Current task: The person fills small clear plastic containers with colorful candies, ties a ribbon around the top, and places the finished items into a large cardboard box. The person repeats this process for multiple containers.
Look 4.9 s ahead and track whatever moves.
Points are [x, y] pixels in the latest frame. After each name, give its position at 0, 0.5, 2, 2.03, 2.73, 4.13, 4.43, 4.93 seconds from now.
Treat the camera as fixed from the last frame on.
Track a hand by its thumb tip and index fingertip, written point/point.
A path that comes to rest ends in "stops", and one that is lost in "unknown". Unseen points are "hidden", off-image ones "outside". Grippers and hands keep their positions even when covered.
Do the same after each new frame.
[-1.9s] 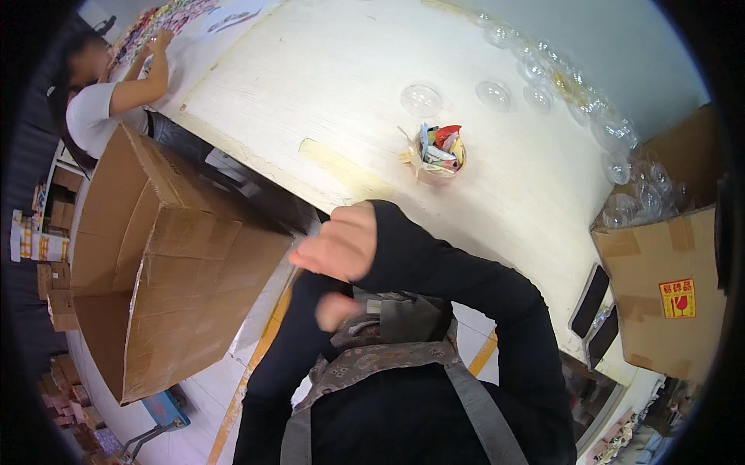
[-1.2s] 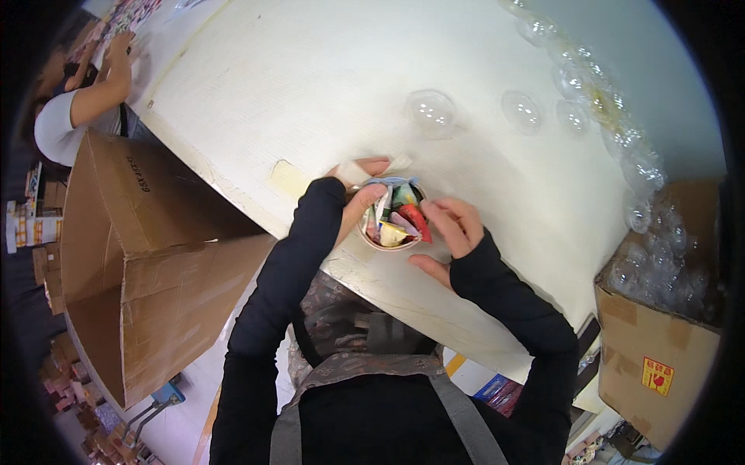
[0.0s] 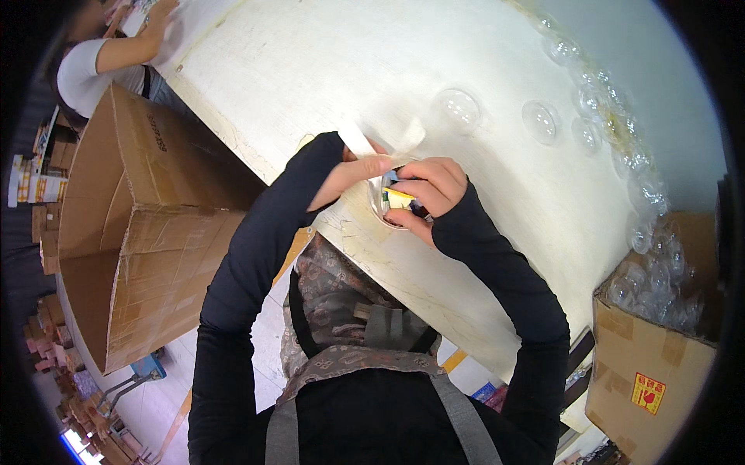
pink round candy box with cream ribbon bow: [405, 195] [392, 194] [367, 179] [368, 179] [389, 184] [393, 183] [384, 191] [376, 189]
clear plastic dome lid: [458, 110] [453, 118] [368, 177] [369, 178] [390, 182] [393, 179] [386, 189] [376, 187]
left hand: [385, 164]/[364, 167] [367, 160]/[365, 152] [381, 206]/[359, 122] [382, 208]/[360, 124] [366, 122]/[383, 125] [387, 197]/[372, 118] [361, 199]/[352, 122] [385, 207]/[381, 134]
right hand: [396, 216]/[401, 191] [447, 137]/[457, 93] [366, 226]/[371, 125] [372, 229]/[375, 127] [392, 218]/[400, 142] [388, 214]/[406, 145] [387, 224]/[409, 155] [375, 233]/[398, 160]

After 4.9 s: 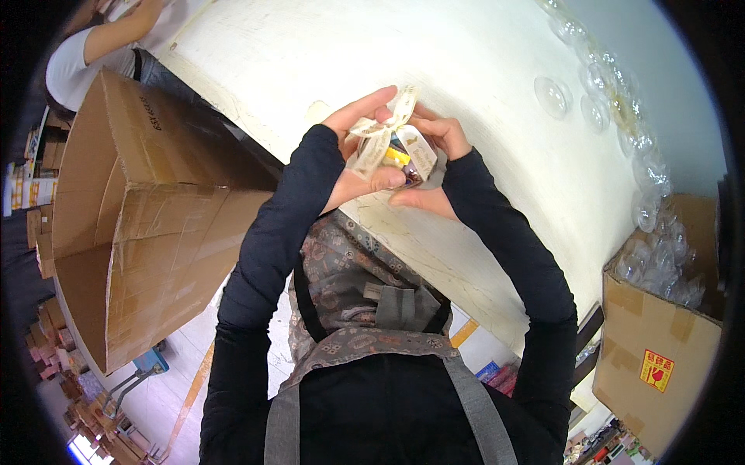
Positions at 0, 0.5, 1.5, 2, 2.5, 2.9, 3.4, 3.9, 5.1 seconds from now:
pink round candy box with cream ribbon bow: [393, 153] [397, 152] [401, 157] [418, 169] [399, 160] [388, 158] [399, 160] [400, 162] [389, 166]
clear plastic dome lid: [393, 151] [394, 149] [394, 154] [408, 168] [392, 161] [389, 155] [392, 157] [392, 160] [392, 164]
left hand: [403, 172]/[398, 96] [391, 199]/[384, 103] [389, 191]/[371, 96] [390, 201]/[370, 109] [403, 207]/[361, 105] [404, 201]/[367, 118] [387, 200]/[347, 106] [389, 195]/[360, 116] [404, 208]/[375, 121]
right hand: [391, 201]/[413, 125] [390, 196]/[412, 114] [391, 198]/[415, 137] [392, 205]/[409, 125] [395, 176]/[403, 116] [406, 187]/[424, 118] [429, 160]/[431, 119] [396, 190]/[397, 125] [397, 200]/[413, 127]

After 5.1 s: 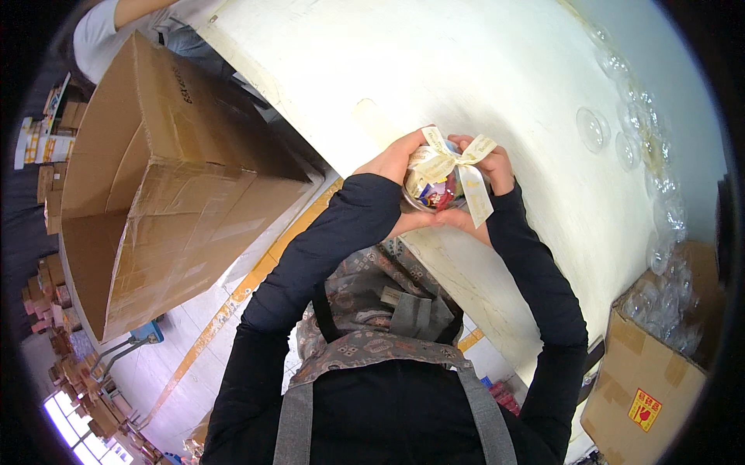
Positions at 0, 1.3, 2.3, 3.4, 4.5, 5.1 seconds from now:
pink round candy box with cream ribbon bow: [438, 179] [442, 201] [501, 29] stops
clear plastic dome lid: [438, 177] [445, 191] [506, 20] stops
clear plastic dome lid: [592, 129] [592, 129] [592, 129] [592, 129] [505, 111] [510, 109]
left hand: [441, 222]/[426, 130] [418, 216]/[422, 180] [459, 24]/[457, 17] [518, 80]/[518, 51] [491, 65]/[491, 63] [488, 75]/[489, 71]
right hand: [435, 213]/[462, 142] [431, 256]/[450, 195] [464, 148]/[455, 135] [496, 96]/[514, 88] [490, 124]/[509, 85] [496, 119]/[515, 85]

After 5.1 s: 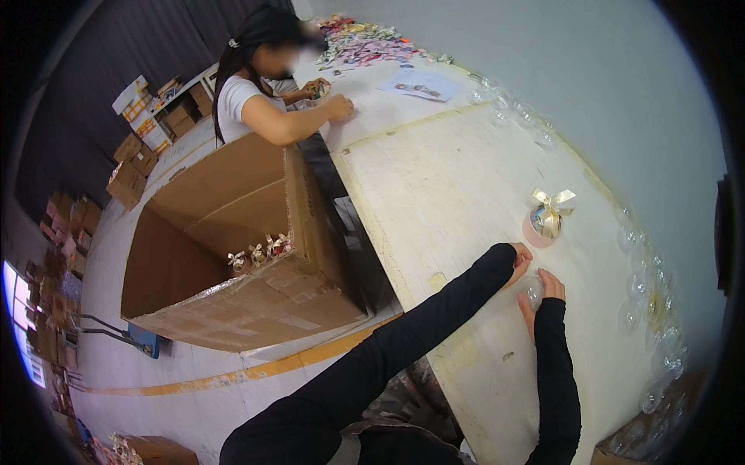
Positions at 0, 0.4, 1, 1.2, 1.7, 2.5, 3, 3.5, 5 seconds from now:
pink round candy box with cream ribbon bow: hidden hidden hidden hidden hidden hidden hidden [436, 172] [465, 346]
clear plastic dome lid: [533, 291] [532, 291] [531, 291] [532, 290] [531, 291] [529, 291] [528, 291] [531, 294] [536, 308]
left hand: [526, 262]/[527, 259] [523, 265]/[526, 262] [523, 266]/[525, 262] [522, 266]/[525, 263] [523, 266]/[525, 263] [506, 235]/[502, 212] [420, 166]/[380, 141] [438, 194]/[391, 160] [443, 312]/[447, 316]

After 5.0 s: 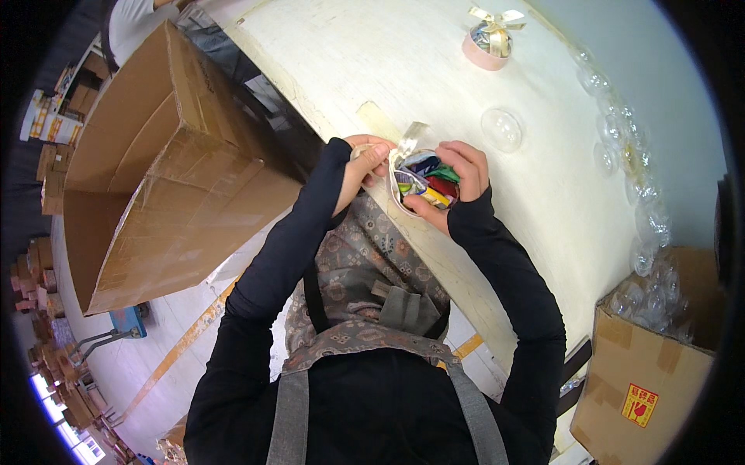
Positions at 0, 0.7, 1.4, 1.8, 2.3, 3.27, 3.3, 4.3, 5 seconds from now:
pink round candy box with cream ribbon bow: [424, 184] [416, 191] [418, 193] [429, 196] [434, 196] [437, 188] [438, 187] [439, 176] [441, 183]
clear plastic dome lid: [502, 129] [502, 129] [502, 129] [502, 129] [501, 128] [441, 183] [442, 182] [455, 158] [441, 175]
left hand: [385, 145]/[392, 152] [383, 145]/[379, 163] [399, 177]/[403, 157] [407, 187]/[413, 169] [404, 179]/[411, 170] [386, 165]/[402, 157] [388, 165]/[406, 159] [419, 196]/[414, 156] [416, 205]/[407, 160]
right hand: [413, 195]/[441, 150] [410, 201]/[420, 171] [417, 209]/[428, 146] [448, 194]/[438, 182] [494, 142]/[508, 107] [425, 224]/[437, 176] [425, 222]/[437, 173] [440, 201]/[462, 132] [424, 219]/[439, 164]

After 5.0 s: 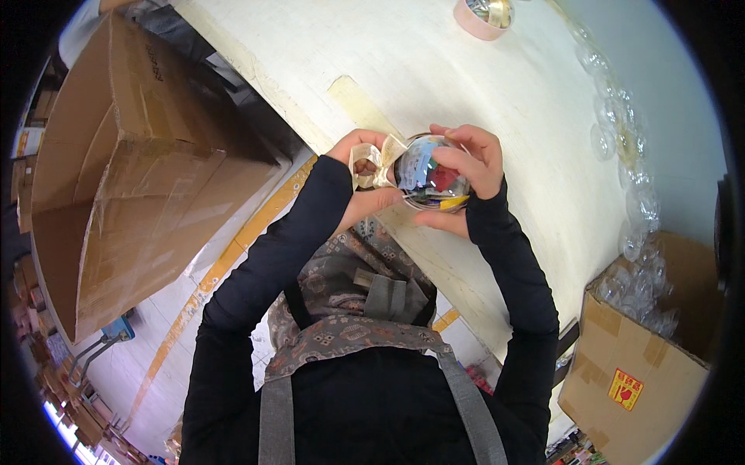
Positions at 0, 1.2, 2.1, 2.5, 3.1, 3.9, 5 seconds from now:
pink round candy box with cream ribbon bow: [431, 173] [402, 170] [396, 173] [390, 177] [395, 177] [396, 170] [390, 173]
clear plastic dome lid: [433, 170] [420, 174] [416, 177] [406, 180] [402, 178] [396, 173] [393, 173]
left hand: [401, 198]/[390, 146] [402, 191]/[427, 91] [408, 155]/[417, 84] [390, 172]/[392, 83] [392, 213]/[390, 133] [392, 215]/[370, 122] [393, 211]/[357, 120]
right hand: [411, 214]/[430, 154] [396, 213]/[421, 124] [394, 215]/[411, 142] [394, 218]/[409, 143] [400, 216]/[421, 143] [404, 205]/[425, 134] [402, 211]/[407, 146]

